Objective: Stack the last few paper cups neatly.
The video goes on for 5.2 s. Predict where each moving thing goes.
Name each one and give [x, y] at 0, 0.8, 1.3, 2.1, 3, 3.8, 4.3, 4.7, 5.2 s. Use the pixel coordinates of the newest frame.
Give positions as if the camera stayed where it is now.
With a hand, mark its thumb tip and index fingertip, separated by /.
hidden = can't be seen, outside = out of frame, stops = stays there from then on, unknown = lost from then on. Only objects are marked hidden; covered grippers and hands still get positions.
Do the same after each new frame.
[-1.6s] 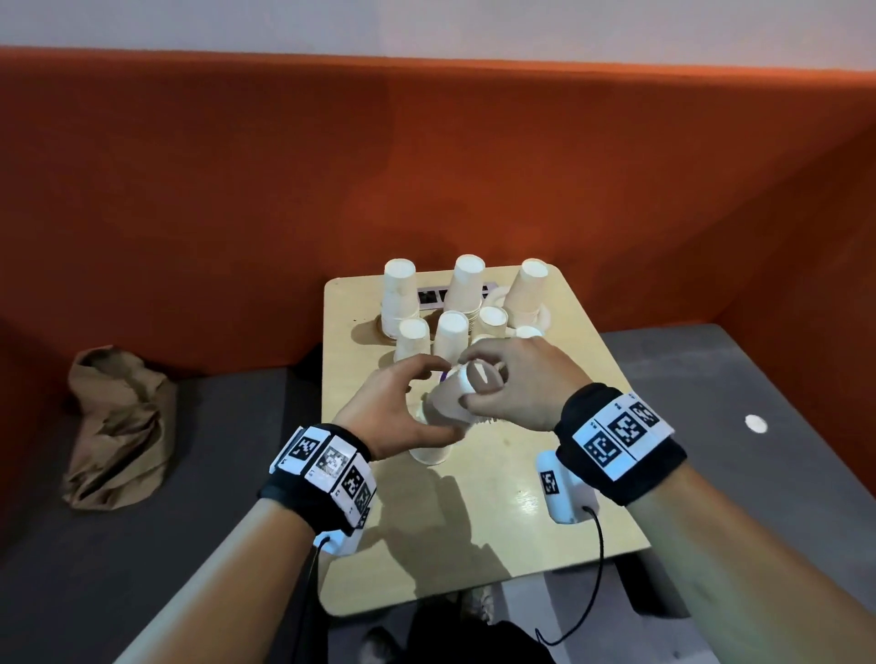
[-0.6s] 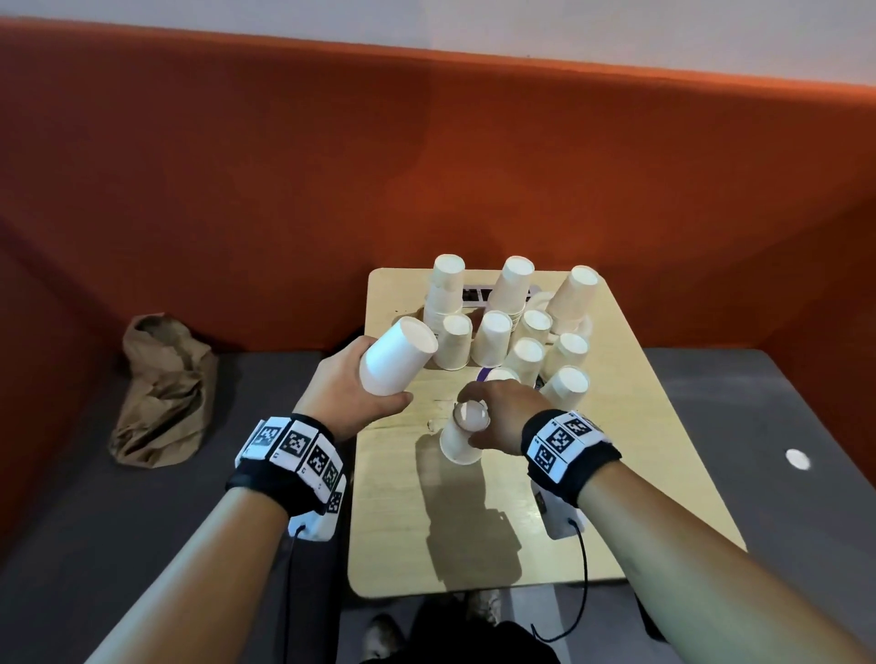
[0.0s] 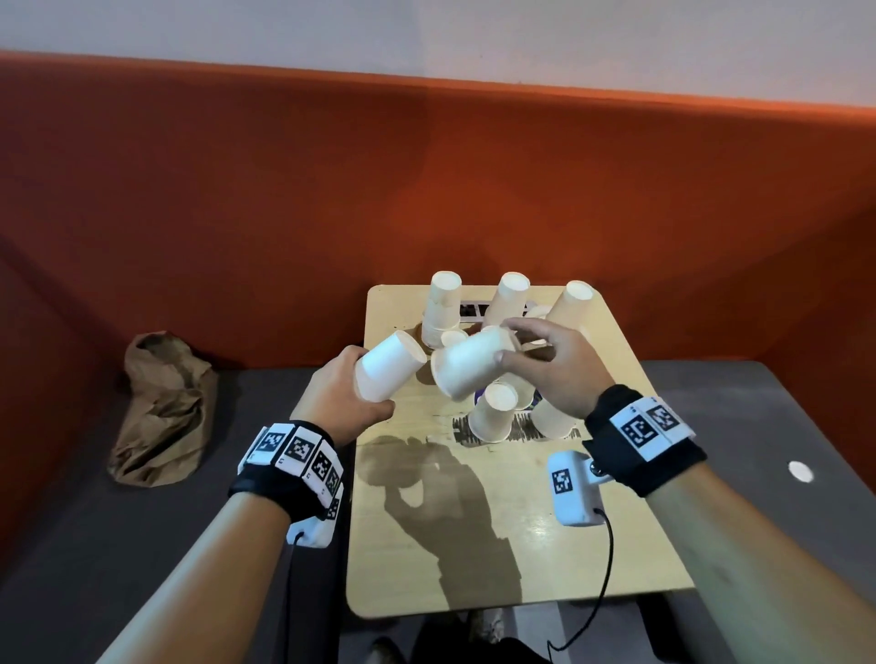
white paper cup: [474, 361] [534, 336] [607, 275] [575, 300] stops
white paper cup: [552, 418] [552, 418] [552, 418] [552, 418] [552, 418] [555, 412] [539, 358] [455, 371] [423, 373]
left hand: [392, 406]/[375, 364] [523, 384]/[497, 273] [562, 322]/[552, 267] [551, 329]/[539, 284] [553, 338]/[541, 299] [537, 363]/[528, 322] [517, 391]/[501, 332] [465, 406]/[455, 359] [432, 405]/[415, 360]
right hand: [496, 356]/[499, 327] [560, 326]/[574, 295] [627, 277]/[638, 271] [585, 291]/[588, 283] [594, 318]/[591, 295] [568, 414]/[558, 384] [555, 349]/[568, 330] [484, 382]/[495, 345] [494, 400]/[494, 370]

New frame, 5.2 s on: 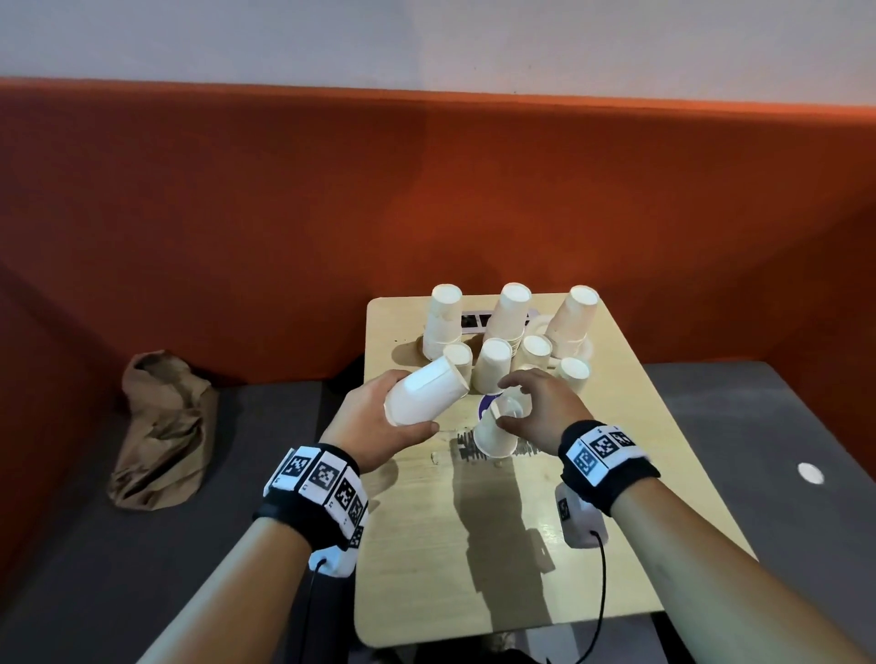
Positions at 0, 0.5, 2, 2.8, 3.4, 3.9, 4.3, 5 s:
white paper cup: [426, 392] [411, 387] [395, 398] hidden hidden hidden hidden hidden
white paper cup: [500, 426] [487, 440] [458, 387] [448, 395] [509, 364] [596, 348] [615, 289] [572, 320]
left hand: [436, 426]/[418, 380] [423, 418]/[384, 357] [372, 366]/[390, 385] [416, 370]/[425, 384] [514, 394]/[499, 341] [579, 369]/[559, 327] [556, 358]/[540, 322] [540, 372]/[528, 343]
right hand: [500, 417]/[498, 386] [487, 435]/[476, 404] [487, 392]/[498, 371] [480, 397]/[489, 381] [538, 357]/[557, 338] [619, 339]/[636, 321] [627, 293]/[641, 275] [582, 310]/[580, 294]

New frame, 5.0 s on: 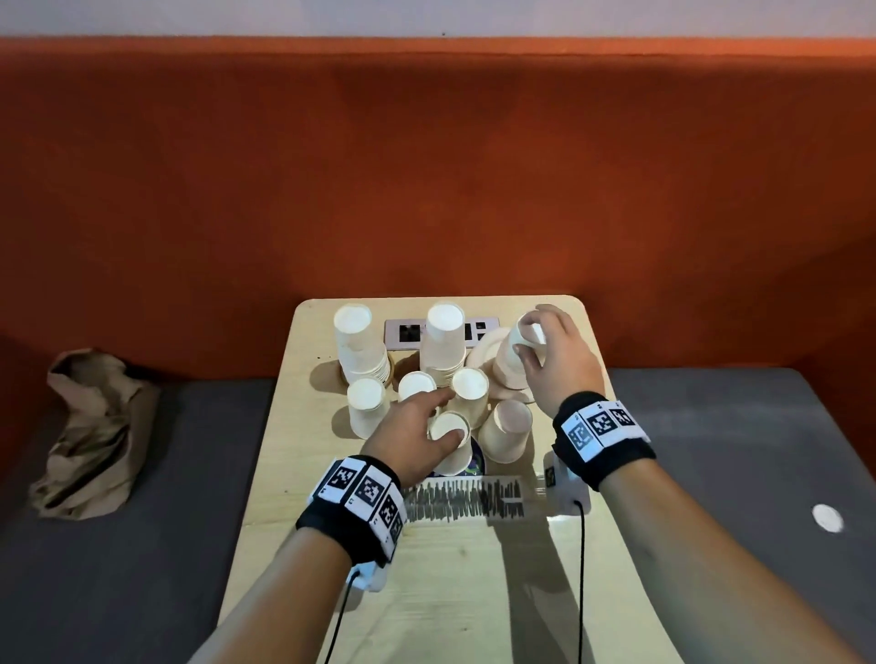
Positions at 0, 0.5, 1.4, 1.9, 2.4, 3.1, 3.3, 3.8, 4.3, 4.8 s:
white paper cup: [450, 442] [456, 445] [460, 444] [424, 451] [353, 415] [283, 402] [276, 407] [278, 402] hidden hidden
white paper cup: [505, 430] [505, 430] [508, 445] [498, 452] [444, 472] [353, 392] [329, 393] [314, 399] [309, 390] [336, 323]
left hand: [459, 427]/[454, 384] [468, 437]/[464, 408] [479, 479]/[462, 437] [434, 495]/[410, 452] [334, 436]/[312, 417] [228, 451]/[208, 414] [199, 451]/[204, 410] [189, 434]/[234, 389] [259, 413]/[270, 356] [308, 368]/[309, 304]
right hand: [525, 345]/[525, 323] [530, 355]/[527, 321] [499, 463]/[500, 427] [494, 465]/[497, 428] [435, 488]/[442, 446] [370, 384]/[385, 374] [344, 386]/[359, 372] [325, 389]/[339, 377] [304, 396]/[343, 364] [321, 344]/[341, 303]

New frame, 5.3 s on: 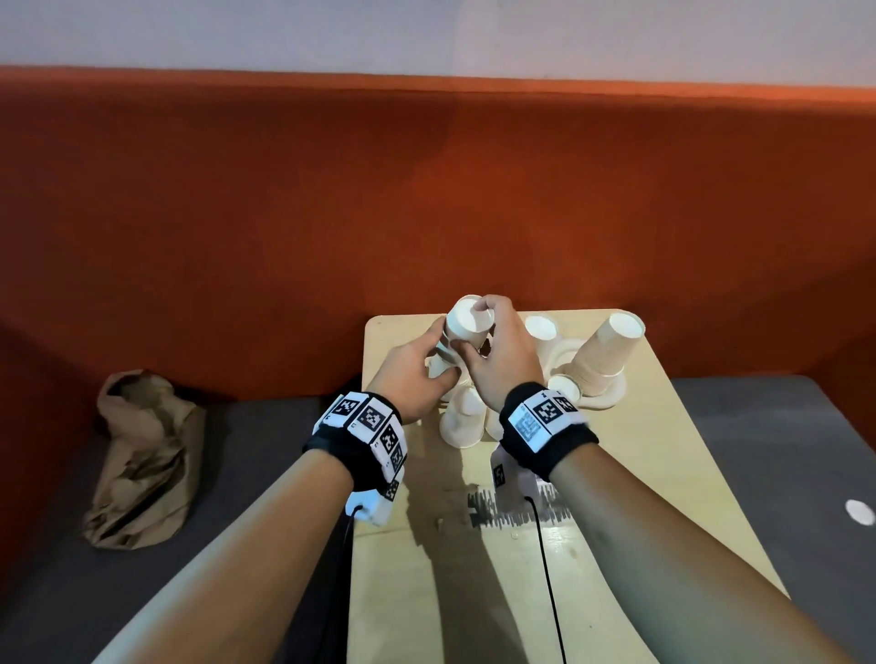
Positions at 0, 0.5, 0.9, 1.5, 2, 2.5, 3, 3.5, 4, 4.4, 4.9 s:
white paper cup: [467, 326] [454, 345] stops
white paper cup: [463, 416] [463, 416] [463, 416] [466, 422] [468, 422] [493, 433] [534, 422] hidden hidden hidden hidden
white paper cup: hidden hidden hidden [507, 421] [526, 423] [579, 399] [596, 404] [598, 368] [584, 342] [578, 329] [561, 334]
left hand: [455, 368]/[450, 314] [459, 390]/[445, 338] [439, 409]/[446, 390] [481, 450]/[468, 410] [487, 452]/[463, 413] [533, 470]/[493, 440] [571, 456]/[536, 390] [561, 416]/[542, 344] [565, 402]/[543, 321] [559, 390]/[533, 316] [521, 391]/[513, 338]
right hand: [461, 343]/[475, 309] [454, 357]/[461, 328] [475, 367]/[473, 313] [511, 434]/[501, 395] [524, 422]/[539, 373] [599, 386]/[599, 358] [606, 389]/[607, 358] [602, 372]/[614, 342] [570, 356]/[574, 335] [554, 373]/[571, 305] [540, 388]/[550, 323]

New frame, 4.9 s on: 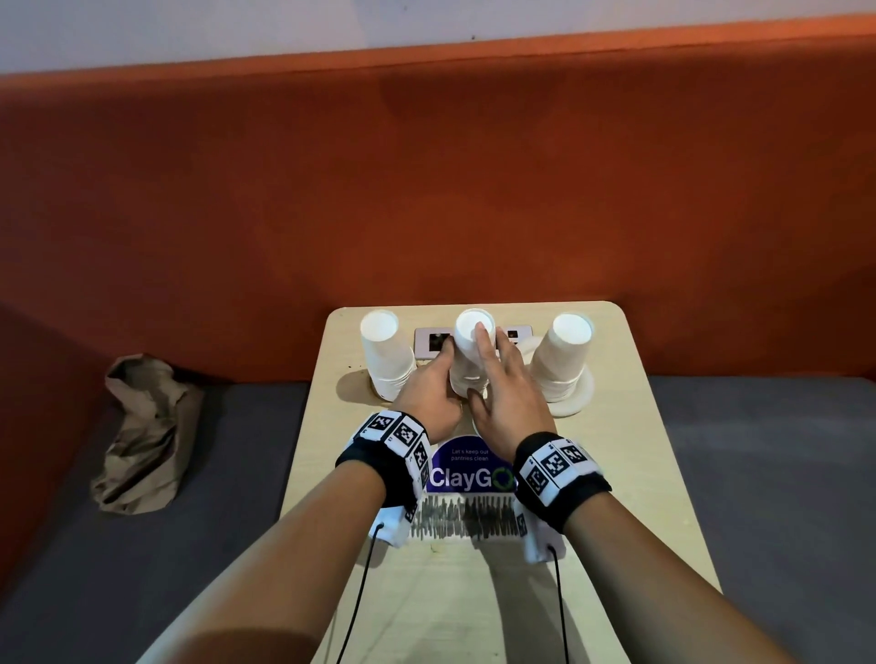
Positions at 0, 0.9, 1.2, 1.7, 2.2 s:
white paper cup: [472, 341] [484, 359] stops
white paper cup: hidden [538, 403] [566, 322] [585, 334] [565, 351]
left hand: [450, 397]/[451, 338] [499, 444]/[501, 384] [567, 360]/[548, 313] [526, 388]/[513, 314] [519, 374]/[506, 308]
right hand: [475, 394]/[483, 324] [528, 393]/[539, 360] [554, 336]/[564, 274] [584, 327]/[595, 305] [565, 362]/[566, 330]

